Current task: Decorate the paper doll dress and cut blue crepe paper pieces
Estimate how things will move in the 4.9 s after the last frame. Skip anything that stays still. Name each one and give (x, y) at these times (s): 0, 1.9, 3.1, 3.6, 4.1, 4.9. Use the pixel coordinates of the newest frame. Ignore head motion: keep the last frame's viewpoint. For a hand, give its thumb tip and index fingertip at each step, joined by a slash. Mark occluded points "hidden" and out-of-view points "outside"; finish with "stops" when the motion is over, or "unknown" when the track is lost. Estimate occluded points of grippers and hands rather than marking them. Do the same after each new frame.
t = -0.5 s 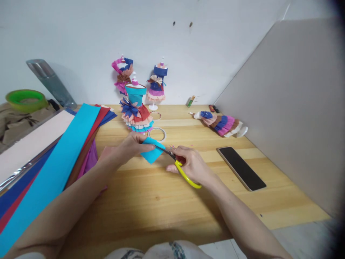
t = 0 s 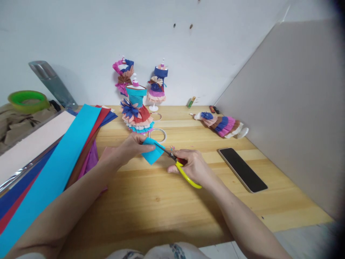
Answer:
folded blue crepe paper piece: (153, 151) hidden (159, 159) (155, 150) (159, 151) (161, 159)
scissors with yellow and red handles: (178, 161) (176, 163) (175, 164) (184, 149) (178, 153) (184, 151)
right hand: (163, 168)/(171, 165) (163, 167)/(176, 166) (162, 168)/(175, 167) (181, 145)/(175, 150) (165, 156)/(167, 148) (169, 155)/(171, 148)

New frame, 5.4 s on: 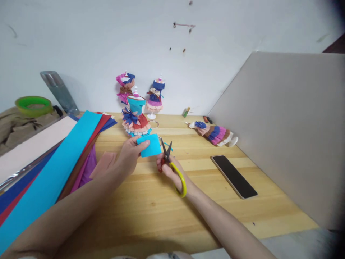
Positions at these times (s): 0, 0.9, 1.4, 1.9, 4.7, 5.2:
folded blue crepe paper piece: (149, 145) (147, 145) (146, 145) (146, 145) hidden (127, 129)
scissors with yellow and red handles: (169, 163) (163, 166) (162, 166) (162, 165) (165, 167) (156, 181)
left hand: (152, 141)/(151, 141) (153, 140)/(146, 145) (150, 141)/(145, 146) (151, 140)/(146, 144) unknown
right hand: (162, 165)/(158, 160) (155, 168)/(156, 170) (154, 166)/(156, 170) (153, 165)/(158, 172) (157, 165)/(158, 173) (151, 185)/(157, 174)

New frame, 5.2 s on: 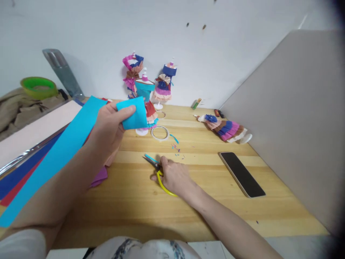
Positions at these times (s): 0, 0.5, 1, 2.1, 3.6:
folded blue crepe paper piece: (133, 114) (112, 107) (113, 112) (130, 121) (136, 125)
scissors with yellow and red handles: (159, 171) (145, 176) (142, 180) stops
thin blue paper strip: (175, 138) (175, 138) (175, 138) (170, 141) (176, 152)
thin blue paper strip: (150, 158) (150, 158) (143, 156) (175, 145) (178, 150)
left hand: (140, 107)/(140, 107) (117, 98)/(119, 100) (115, 99)/(109, 108) (136, 112)/(134, 112) (140, 117)/(142, 113)
right hand: (154, 174)/(160, 164) (153, 186)/(146, 172) (141, 162)/(142, 165) (175, 143)/(174, 147) (181, 158)/(177, 155)

